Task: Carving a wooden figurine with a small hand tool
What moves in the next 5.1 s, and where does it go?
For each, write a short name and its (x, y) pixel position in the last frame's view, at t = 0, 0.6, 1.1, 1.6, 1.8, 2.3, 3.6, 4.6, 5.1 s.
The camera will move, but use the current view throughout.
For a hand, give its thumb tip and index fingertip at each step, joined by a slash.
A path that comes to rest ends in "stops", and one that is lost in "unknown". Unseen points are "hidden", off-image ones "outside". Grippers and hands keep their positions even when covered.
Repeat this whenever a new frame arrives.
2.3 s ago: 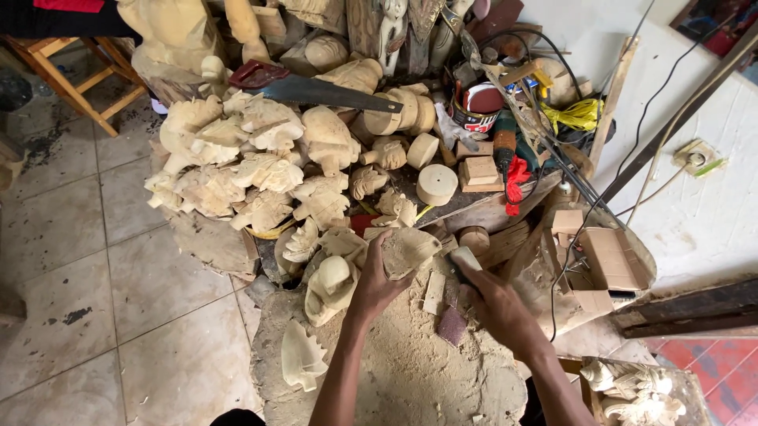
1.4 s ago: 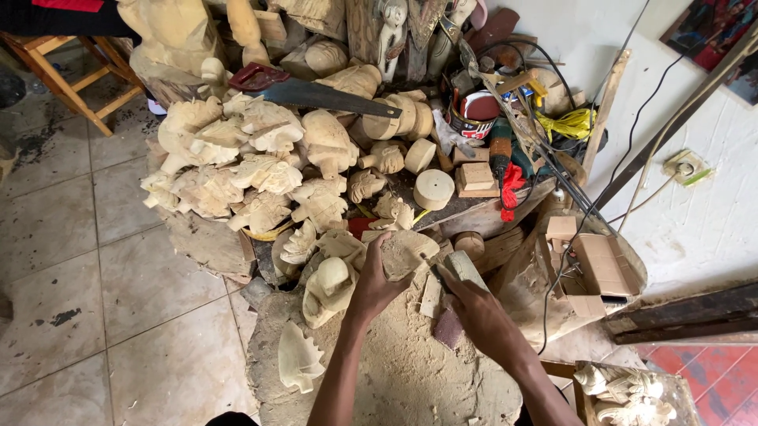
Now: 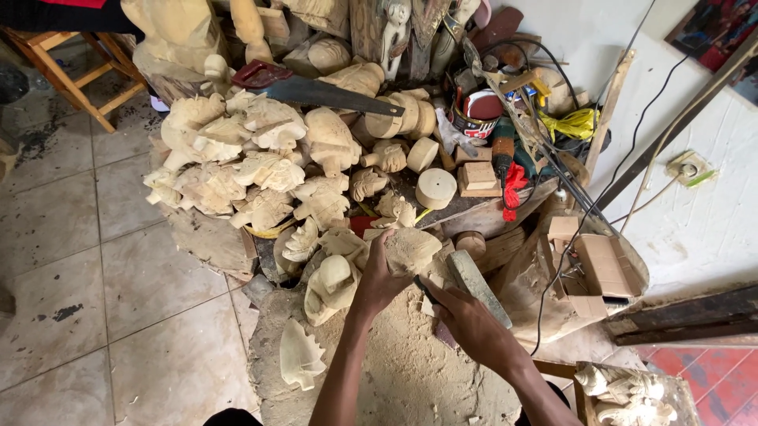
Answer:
small carving knife: (428, 291) (430, 283) (427, 290) (428, 287) (425, 287) (427, 287) (439, 271) (450, 271) (462, 268)
right hand: (440, 307)/(423, 275) (442, 298)/(424, 268) (435, 304)/(418, 272) (438, 300)/(422, 268) (437, 302)/(420, 270) (438, 302)/(421, 272) (451, 292)/(436, 257) (460, 299)/(447, 273) (463, 291)/(452, 268)

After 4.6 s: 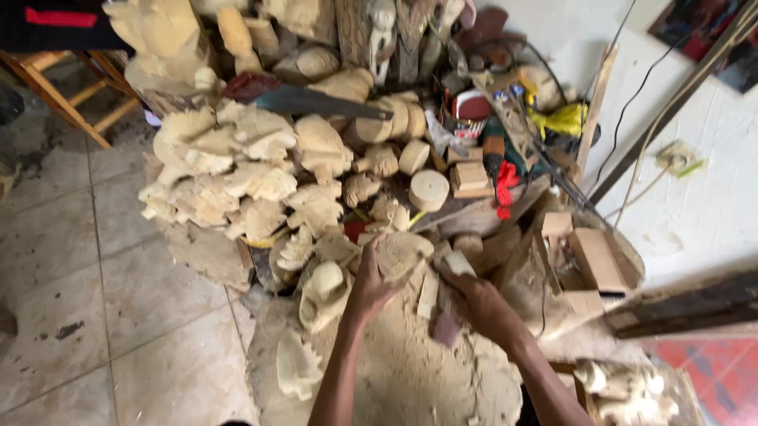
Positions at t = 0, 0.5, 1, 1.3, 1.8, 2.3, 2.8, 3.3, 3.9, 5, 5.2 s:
right hand: (451, 300)/(437, 275) (454, 293)/(443, 269) (455, 294)/(442, 267) (453, 285)/(444, 259) (456, 278)/(449, 256) (455, 281)/(447, 258) (452, 296)/(443, 273) (454, 281)/(446, 255) stops

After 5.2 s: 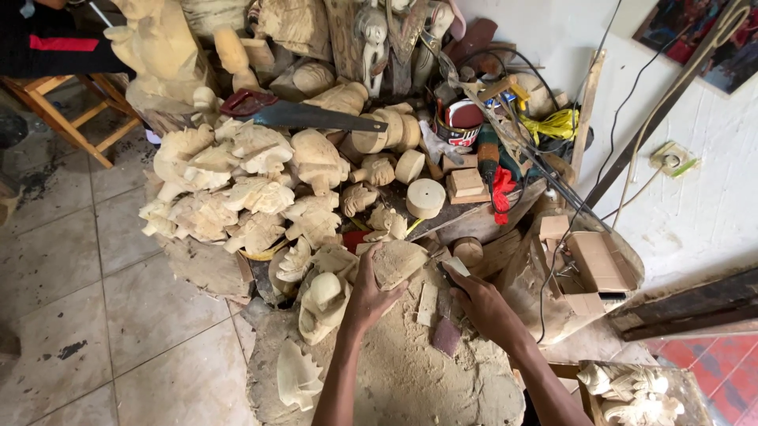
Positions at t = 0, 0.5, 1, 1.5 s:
small carving knife: (447, 276) (421, 295) (422, 290) (410, 302)
right hand: (449, 288)/(442, 263) (430, 310)/(416, 276) (435, 308)/(423, 279) (419, 319)/(406, 286)

